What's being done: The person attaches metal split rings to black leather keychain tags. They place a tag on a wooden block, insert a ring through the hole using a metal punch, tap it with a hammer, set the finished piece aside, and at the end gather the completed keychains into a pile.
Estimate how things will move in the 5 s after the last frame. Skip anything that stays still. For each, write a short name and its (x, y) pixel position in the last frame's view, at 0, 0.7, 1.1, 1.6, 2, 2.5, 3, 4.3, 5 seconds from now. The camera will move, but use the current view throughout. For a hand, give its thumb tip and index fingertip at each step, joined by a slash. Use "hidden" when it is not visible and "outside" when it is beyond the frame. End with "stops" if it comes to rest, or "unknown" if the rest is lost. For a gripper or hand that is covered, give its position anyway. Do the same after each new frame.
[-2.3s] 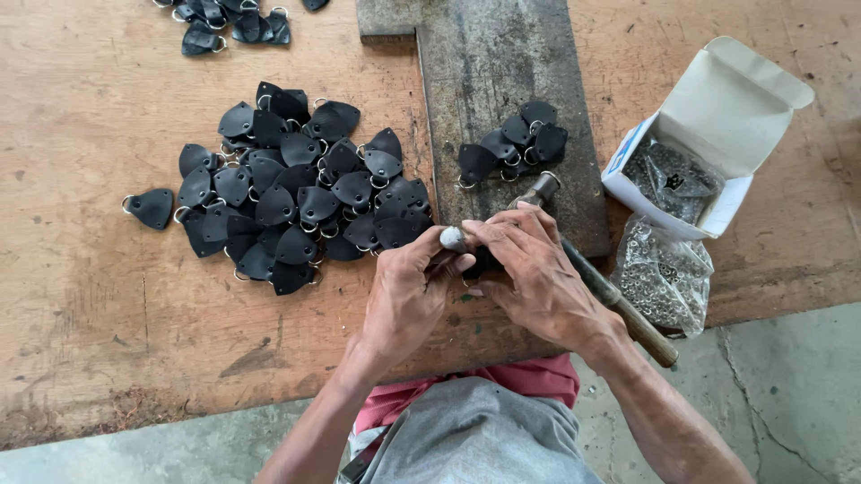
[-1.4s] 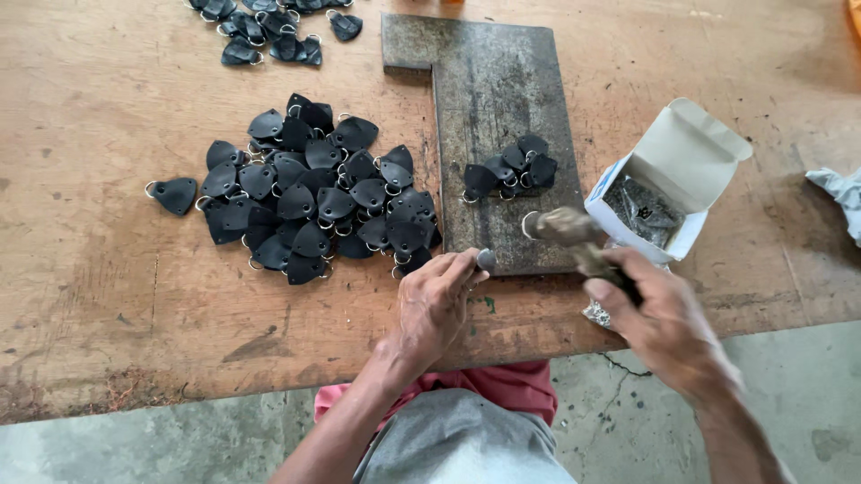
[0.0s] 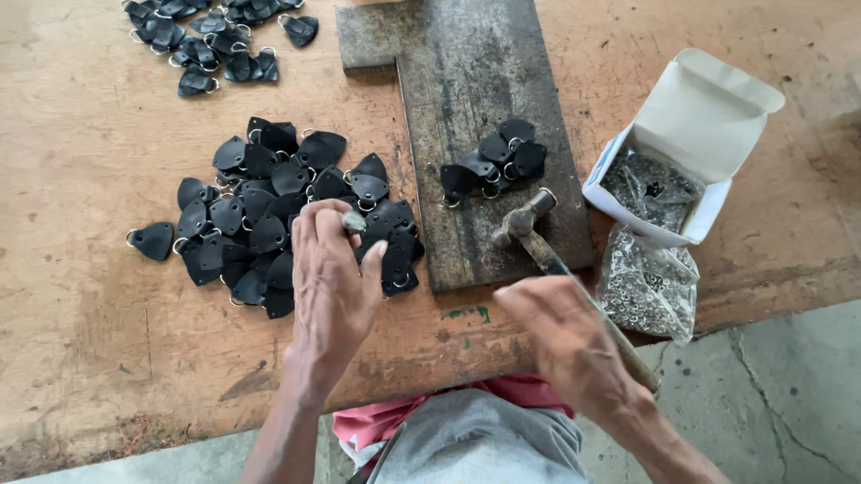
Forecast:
metal punch: (352, 225) (445, 184) (487, 240) (574, 293) (579, 296) (573, 302) (581, 258) (552, 227) (552, 226)
black leather tag with ring: (457, 180) (463, 185) (516, 247) (600, 304) (605, 302) (601, 306) (615, 265) (593, 222) (596, 215)
left hand: (376, 242)/(352, 233) (465, 194)/(441, 178) (505, 241)/(514, 228) (569, 300)/(601, 276) (577, 306)/(602, 275) (564, 299)/(598, 281) (602, 265)/(612, 244) (589, 232)/(585, 231) (590, 235)/(582, 234)
right hand: (535, 311)/(504, 282) (663, 281)/(663, 272) (648, 275)/(652, 272) (652, 270)/(662, 267) (653, 276)/(655, 275) (603, 281)/(610, 278) (658, 254)/(647, 247) (659, 172)/(660, 171) (601, 230)/(605, 221)

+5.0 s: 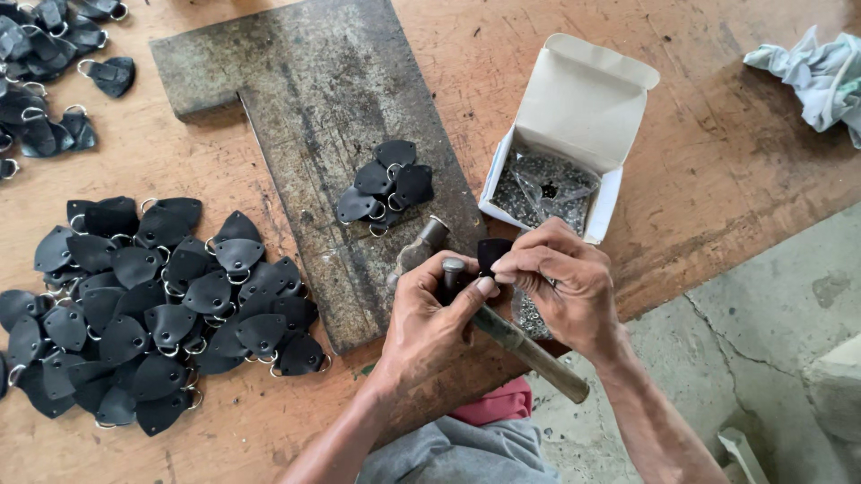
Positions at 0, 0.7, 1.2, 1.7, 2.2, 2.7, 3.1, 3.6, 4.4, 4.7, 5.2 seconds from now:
ball-peen hammer with wooden handle: (491, 323) (491, 323) (491, 323) (491, 323) (491, 323) (491, 323) (491, 323) (479, 309) outside (511, 347) (490, 324)
metal punch: (451, 277) (468, 305) (453, 367) (362, 389) (252, 400) (277, 360) (319, 328) (352, 341) (368, 343) (351, 341) (353, 314)
black leather tag with ring: (494, 255) (508, 282) (494, 343) (397, 364) (350, 326) (342, 344) (354, 346) (356, 363) hidden hidden hidden
left hand: (490, 282)/(484, 278) (496, 310)/(495, 287) (486, 369)/(482, 340) (399, 387)/(380, 367) (242, 400)/(263, 373) (298, 377)/(295, 345) (338, 344)/(335, 328) (360, 354)/(349, 328) (369, 359)/(355, 335) (355, 350)/(343, 337) (375, 331)/(342, 317)
right hand: (500, 275)/(500, 268) (507, 296)/(521, 270) (504, 354)/(511, 331) (414, 362)/(402, 349) (365, 361)/(341, 299) (361, 375)/(332, 295) (368, 371)/(338, 297) (447, 322)/(470, 276) outside (488, 382)/(476, 322) (468, 337)/(458, 291)

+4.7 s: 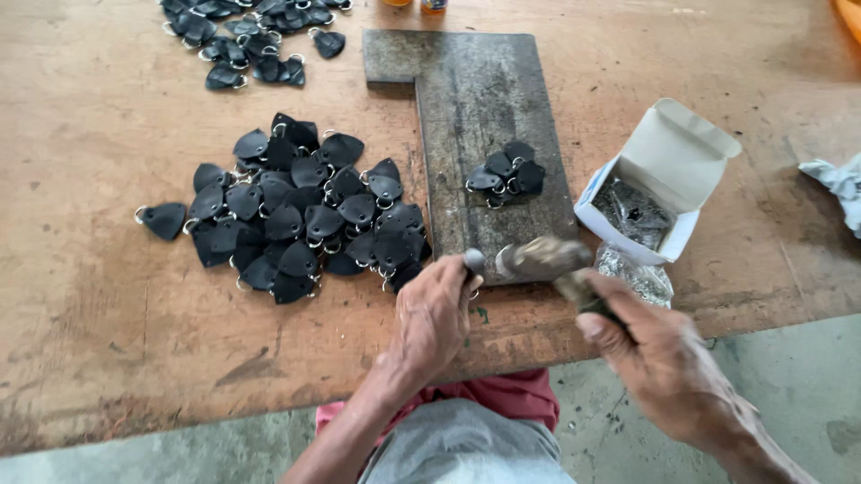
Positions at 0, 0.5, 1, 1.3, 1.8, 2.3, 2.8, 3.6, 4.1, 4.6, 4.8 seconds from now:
ball-peen hammer with wooden handle: (599, 302) (567, 300) (547, 290) (550, 299) stops
metal punch: (472, 265) (468, 253) (457, 176) (460, 168) (492, 209) (573, 249) (601, 283) (597, 280) (563, 236) (559, 229) (560, 221)
black leather tag with ring: (484, 180) (484, 180) (484, 180) (478, 177) (522, 223) (590, 260) (626, 284) (622, 282) (597, 240) (597, 233) (598, 225)
left hand: (474, 272)/(466, 260) (480, 273)/(461, 251) (484, 190)/(460, 175) (487, 191)/(464, 172) (521, 225)/(515, 216) (595, 269)/(585, 249) (591, 287)/(622, 257) (603, 283)/(624, 250) (595, 243)/(593, 238) (592, 239)/(593, 235) (600, 233)/(592, 235)
right hand: (582, 317)/(577, 274) (550, 303)/(552, 261) (555, 284)/(552, 262) (639, 296)/(638, 292) (623, 292)/(628, 287) (640, 289)/(644, 286) (651, 288)/(655, 284) (627, 276)/(623, 267) (636, 215)/(637, 210) (650, 200)/(646, 209) (663, 206)/(656, 213)

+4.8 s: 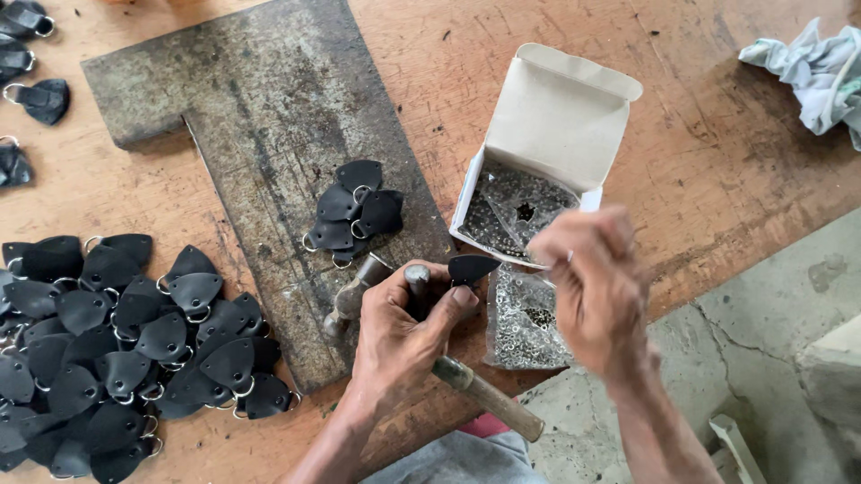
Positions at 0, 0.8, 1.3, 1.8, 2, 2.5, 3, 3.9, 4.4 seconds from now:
ball-peen hammer with wooden handle: (444, 368) (444, 368) (444, 368) (444, 368) (444, 368) (464, 345) (465, 359) stops
metal punch: (417, 286) (427, 302) (427, 303) (435, 334) (406, 376) (296, 419) (317, 462) (263, 429) (211, 452)
black leather tag with ring: (471, 269) (472, 266) (472, 268) (488, 306) (461, 342) (362, 373) (351, 420) (302, 373) (305, 368)
left hand: (467, 292)/(464, 288) (469, 300)/(471, 288) (468, 302)/(468, 288) (485, 330)/(481, 307) (448, 361)/(442, 350) (350, 395)/(347, 374) (340, 438)/(333, 423) (302, 421)/(297, 400) (190, 450)/(215, 423)
right hand: (537, 238)/(531, 247) (478, 282)/(479, 276) (480, 286)/(484, 275) (499, 318)/(510, 302) (501, 331)/(495, 312) (453, 360)/(462, 327) (362, 433)/(360, 407) (305, 378)/(298, 358) (312, 397)/(284, 347)

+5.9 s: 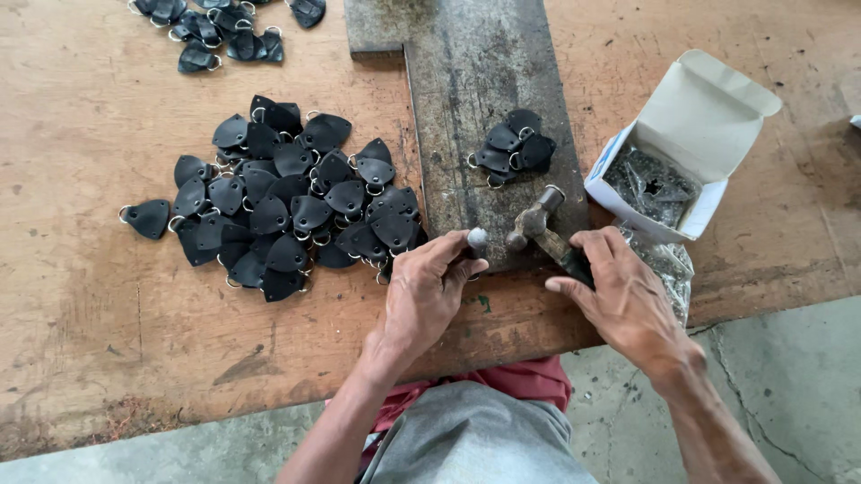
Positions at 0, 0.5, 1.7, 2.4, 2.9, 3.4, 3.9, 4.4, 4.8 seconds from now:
ball-peen hammer with wooden handle: (581, 269) (631, 282) (580, 296) (559, 302) stops
metal punch: (474, 243) (481, 257) (456, 249) (509, 135) (536, 210) (566, 283) (558, 294) (559, 298) (559, 279)
black leather tag with ring: (535, 152) (535, 152) (535, 152) (538, 149) (571, 212) (599, 276) (595, 283) (592, 290) (590, 280)
left hand: (480, 261)/(475, 235) (481, 268)/(478, 246) (453, 257)/(449, 247) (538, 168)/(516, 144) (552, 219)/(558, 200) (545, 286)/(589, 261) (539, 290)/(584, 267) (549, 296)/(586, 272) (556, 282)/(584, 250)
right hand: (552, 284)/(578, 242) (607, 289)/(594, 272) (554, 298)/(556, 252) (615, 281)/(619, 264) (648, 280)/(648, 279) (658, 285)/(655, 271) (667, 288)/(653, 273) (588, 285)/(607, 255) (609, 290)/(604, 269)

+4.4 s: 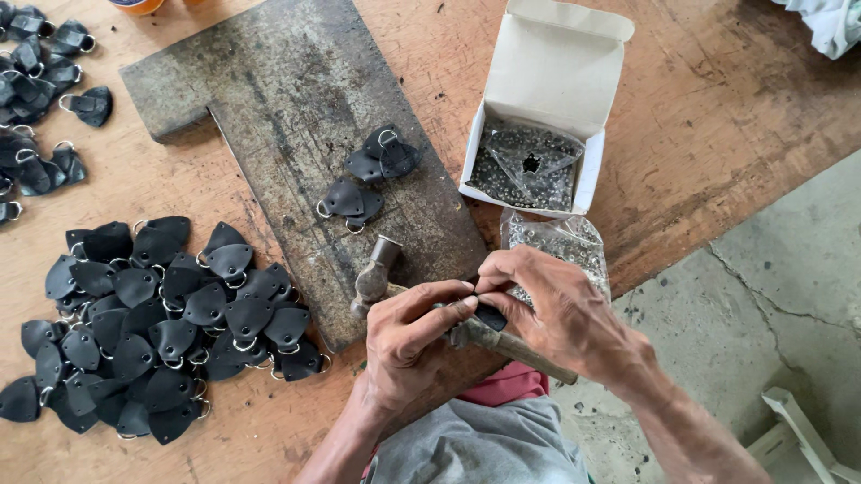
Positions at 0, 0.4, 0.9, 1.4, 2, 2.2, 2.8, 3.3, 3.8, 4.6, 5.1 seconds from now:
ball-peen hammer with wooden handle: (467, 329) (467, 329) (467, 329) (467, 329) (467, 329) (467, 329) (467, 329) (471, 298) (420, 324) stops
metal punch: (453, 336) (446, 317) (427, 257) (425, 248) (426, 250) (428, 251) (412, 338) (342, 374) (378, 411) (315, 367) (255, 364)
black leather tag with ring: (487, 313) (479, 305) (468, 232) (463, 227) (456, 224) (456, 226) (452, 324) (372, 354) (400, 389) (341, 310) (339, 317)
left hand: (447, 333)/(470, 300) (448, 317)/(461, 279) (464, 258)/(449, 257) (450, 255)/(448, 252) (453, 254)/(448, 255) (453, 256)/(445, 255) (436, 343)/(426, 319) (371, 366)/(360, 350) (390, 407)/(379, 376) (345, 359)/(338, 340) (262, 366)/(269, 345)
right hand: (484, 306)/(489, 272) (502, 311)/(487, 293) (526, 170)/(531, 162) (527, 157)/(529, 159) (467, 246)/(460, 238) (469, 245)/(464, 237) (470, 340)/(458, 308) (468, 316)/(468, 278) (388, 402)/(396, 373) (346, 299)/(338, 285) (356, 312)/(341, 291)

